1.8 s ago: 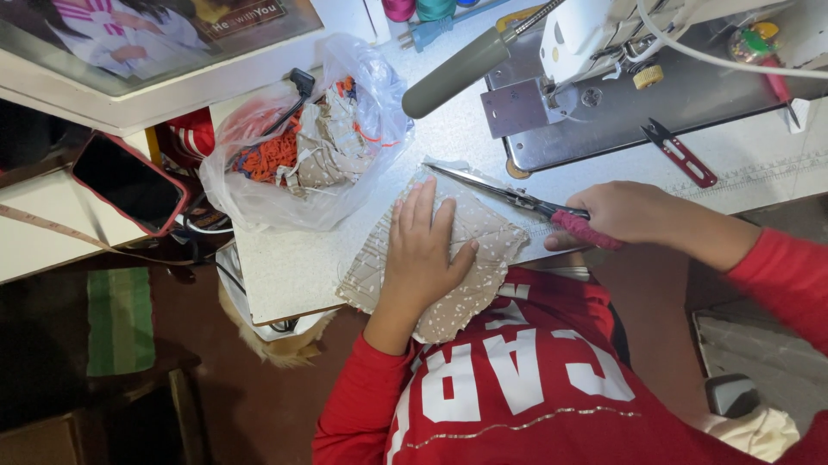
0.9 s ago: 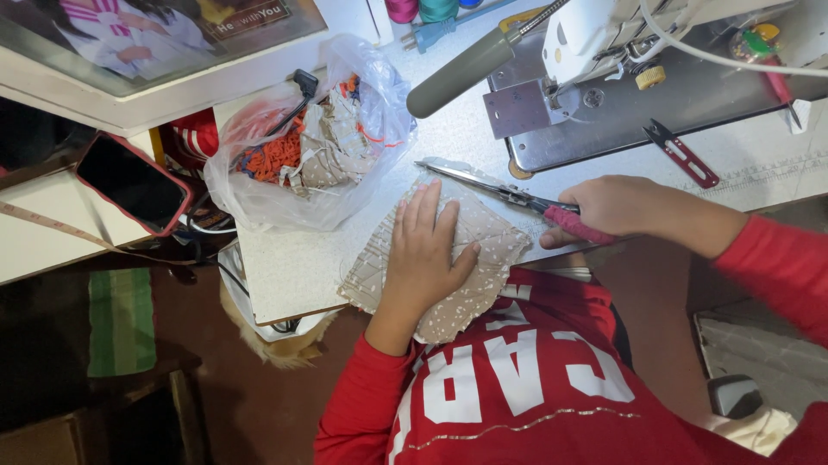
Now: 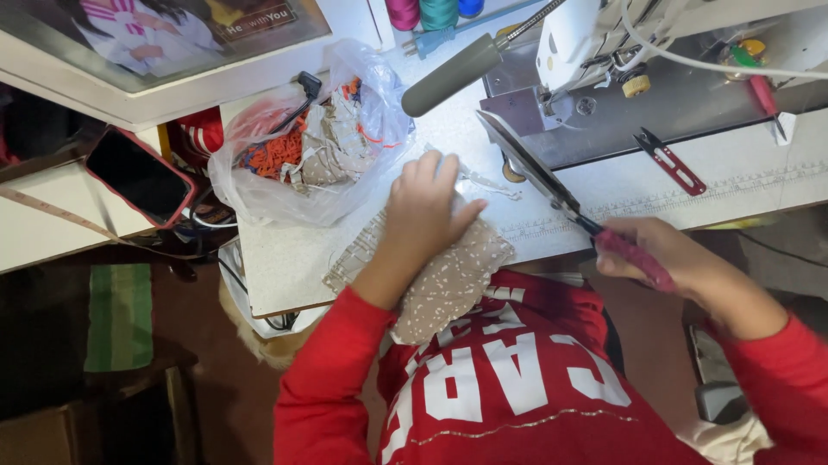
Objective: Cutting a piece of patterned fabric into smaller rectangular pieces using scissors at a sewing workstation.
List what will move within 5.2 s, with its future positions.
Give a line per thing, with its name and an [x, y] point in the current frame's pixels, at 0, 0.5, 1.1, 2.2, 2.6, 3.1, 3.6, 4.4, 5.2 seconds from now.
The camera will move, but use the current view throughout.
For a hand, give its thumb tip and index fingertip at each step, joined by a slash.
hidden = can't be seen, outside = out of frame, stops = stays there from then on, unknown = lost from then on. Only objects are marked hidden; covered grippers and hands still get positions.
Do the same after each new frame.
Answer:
large scissors with pink-wrapped handle: [569, 209] [581, 245] [570, 252] [590, 251] [580, 255] [546, 211] [531, 203] [598, 233] [600, 256]
beige fabric piece with white dots: [424, 261] [424, 261] [424, 261] [445, 225] [442, 223] [444, 222] [440, 223] [435, 218] [460, 180]
beige fabric offcut strip: [481, 182] [449, 155] hidden hidden hidden hidden hidden hidden hidden
left hand: [478, 204]/[455, 180] [434, 163]/[437, 167] [378, 159]/[371, 145] [472, 201]/[468, 174] [457, 178]/[456, 182] [446, 161]/[446, 165] [443, 153]/[442, 160] [322, 168]/[329, 142] [502, 190]/[496, 151]
right hand: [592, 268]/[606, 266] [601, 305]/[621, 301] [579, 315]/[598, 308] [597, 319]/[621, 314] [608, 304]/[626, 307] [567, 256]/[615, 262] [563, 252]/[586, 253] [603, 291]/[640, 293] [602, 319]/[625, 318]

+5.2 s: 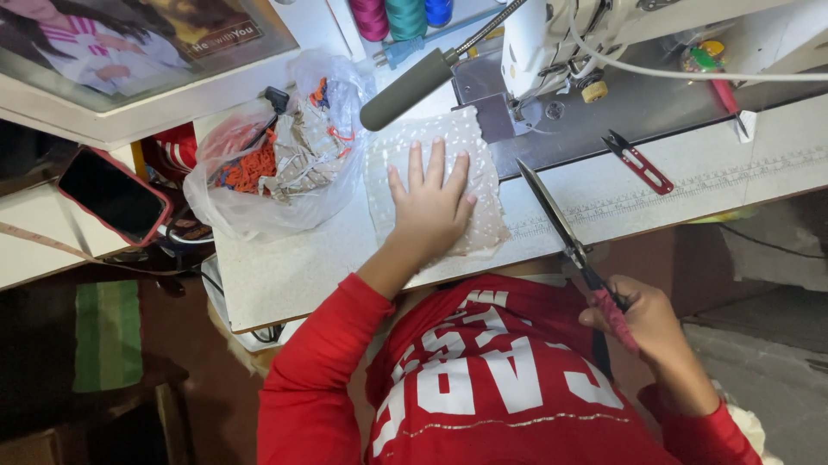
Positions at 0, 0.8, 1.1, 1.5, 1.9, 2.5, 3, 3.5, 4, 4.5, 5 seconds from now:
large scissors with pink-wrapped handle: [577, 254] [597, 279] [600, 292] [597, 271] [576, 265] [567, 253] [569, 252] [570, 255] [548, 257] [536, 255] [535, 258]
beige fabric piece with white dots: [435, 185] [434, 213] [424, 232] [419, 241] [408, 242] [407, 241] [406, 241] [409, 243] [419, 253] stops
left hand: [476, 194]/[469, 155] [481, 236]/[487, 206] [492, 253]/[488, 208] [492, 262]/[484, 212] [476, 253]/[480, 222] [472, 258]/[483, 226] [471, 260]/[481, 229] [471, 267]/[476, 239] [482, 283]/[489, 257] [485, 290]/[495, 262] [485, 293]/[495, 264]
right hand: [581, 317]/[603, 316] [620, 343]/[638, 341] [637, 354]/[666, 346] [634, 326]/[649, 325] [617, 320]/[639, 311] [600, 312]/[627, 296] [589, 306]/[627, 301] [597, 311]/[624, 303] [575, 313]/[601, 302] [557, 313]/[581, 307] [557, 312]/[582, 314]

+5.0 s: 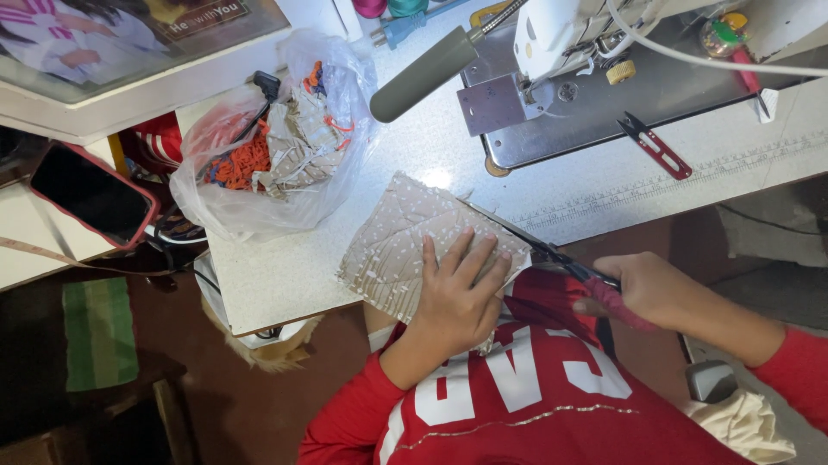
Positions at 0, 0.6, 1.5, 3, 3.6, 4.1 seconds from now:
beige fabric piece with white dots: [431, 254] [435, 258] [441, 262] [444, 264] stops
left hand: [498, 290]/[508, 260] [496, 301]/[510, 275] [500, 308]/[514, 285] [501, 311]/[517, 289] stops
right hand: [571, 306]/[597, 307] [568, 311]/[592, 302] [567, 314]/[585, 299] [563, 319]/[585, 311] [561, 315]/[570, 297] [554, 317]/[570, 304]

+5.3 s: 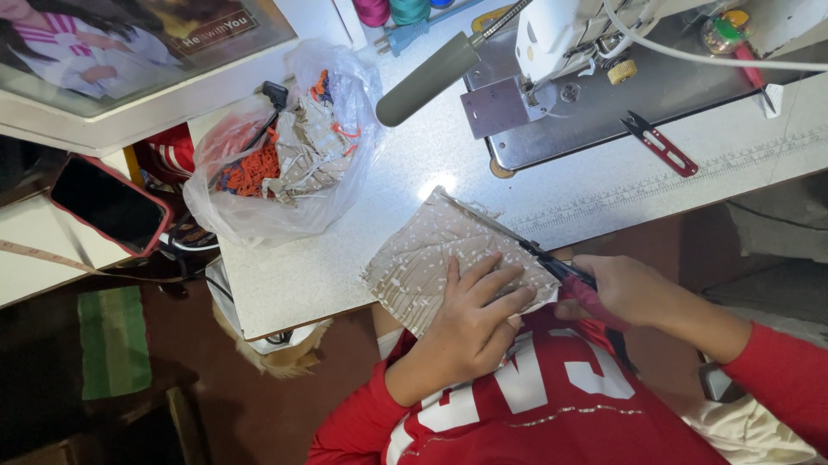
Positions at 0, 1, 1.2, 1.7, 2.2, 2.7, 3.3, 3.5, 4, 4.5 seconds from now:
large scissors with pink-wrapped handle: [536, 251] [534, 249] [527, 244] [530, 229] [560, 251] [572, 268] [589, 285] [590, 285] [585, 273] [583, 275]
beige fabric piece with white dots: [457, 269] [457, 268] [439, 258] [434, 266] [416, 258] [423, 246] stops
thin pale fabric trimming: [476, 207] [476, 207] [476, 207] [476, 207] [476, 207] [518, 201] [515, 183] [447, 140] [288, 127] hidden
left hand: [514, 316]/[531, 296] [512, 316]/[530, 295] [486, 308]/[502, 292] [475, 307]/[497, 299] [497, 264]/[485, 226] [521, 221]/[531, 172] [489, 168]/[497, 177] [439, 145]/[429, 156] [306, 159]/[309, 156] [469, 187]/[486, 190]
right hand: [548, 310]/[557, 289] [543, 300]/[548, 296] [545, 299]/[554, 297] [544, 273]/[569, 284] [596, 287]/[611, 313] [647, 283]/[621, 326] [658, 328]/[629, 358] [648, 330]/[621, 352] [608, 338]/[620, 347] [591, 337]/[603, 339]

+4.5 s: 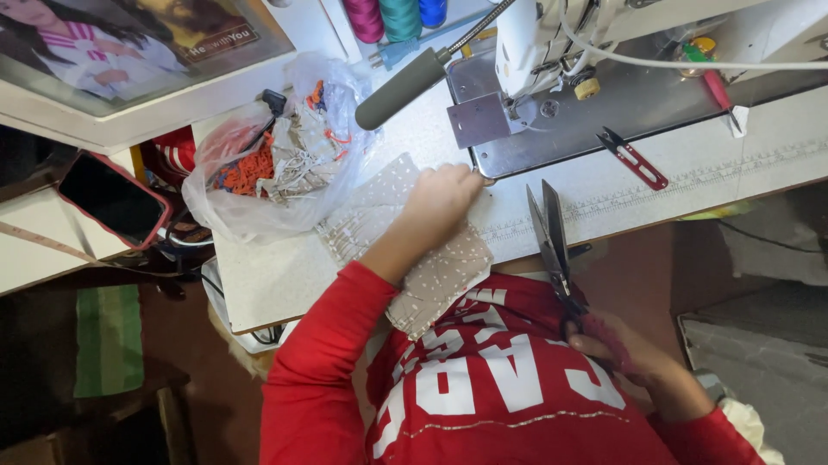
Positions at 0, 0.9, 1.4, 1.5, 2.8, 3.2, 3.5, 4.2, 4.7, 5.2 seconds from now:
large scissors with pink-wrapped handle: [563, 282] [557, 270] [572, 270] [572, 268] [607, 274] [586, 265] [568, 263] [561, 247] [562, 249] [565, 258]
beige fabric piece with white dots: [405, 245] [429, 225] [434, 216] [432, 219] [417, 227] [412, 233] stops
left hand: [455, 193]/[471, 196] [456, 236]/[457, 197] [442, 204]/[416, 173] [439, 198]/[425, 170] [471, 235]/[467, 193] [462, 234]/[457, 224] [461, 242]/[469, 228] [464, 247]/[468, 238] stops
right hand: [569, 342]/[581, 345] [551, 326]/[562, 322] [576, 327]/[590, 326] [578, 326]/[595, 325] [631, 340]/[656, 309] [612, 325]/[633, 320] [587, 321]/[607, 311] [576, 309]/[608, 302] [576, 309]/[612, 307] [584, 312]/[612, 313]

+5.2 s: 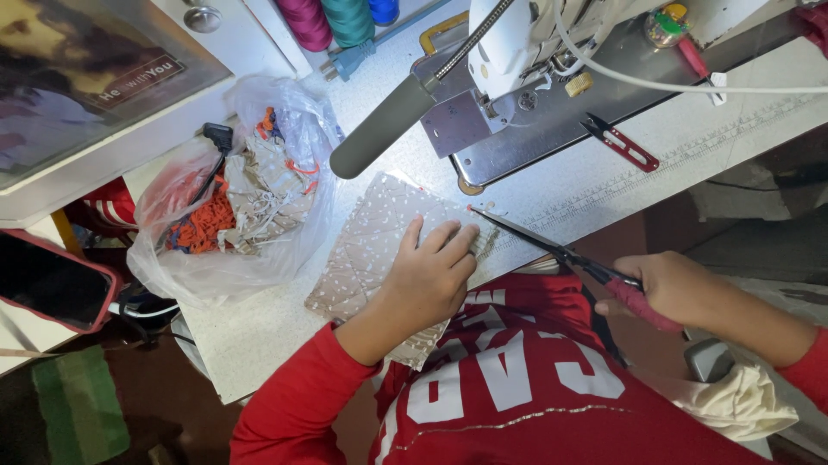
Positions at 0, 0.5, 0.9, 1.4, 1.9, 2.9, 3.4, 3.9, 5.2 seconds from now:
large scissors with pink-wrapped handle: [565, 256] [564, 264] [554, 262] [556, 261] [533, 250] [529, 258] [532, 263] [528, 260] [522, 269]
beige fabric piece with white dots: [400, 267] [406, 269] [407, 271] [409, 274] [409, 276] [413, 289] stops
left hand: [463, 273]/[467, 263] [467, 273]/[470, 274] [468, 277]/[471, 276] [428, 241]/[428, 244] [406, 206]/[395, 185] [398, 217]/[416, 209] [396, 222]/[414, 205] [399, 223]/[415, 194] [407, 211]/[400, 180]
right hand: [594, 310]/[622, 307] [597, 322]/[619, 310] [579, 326]/[602, 314] [581, 319]/[606, 315] [561, 304]/[586, 300] [554, 318]/[578, 307] [550, 320]/[587, 315] [550, 324]/[579, 313] [527, 322]/[557, 310]

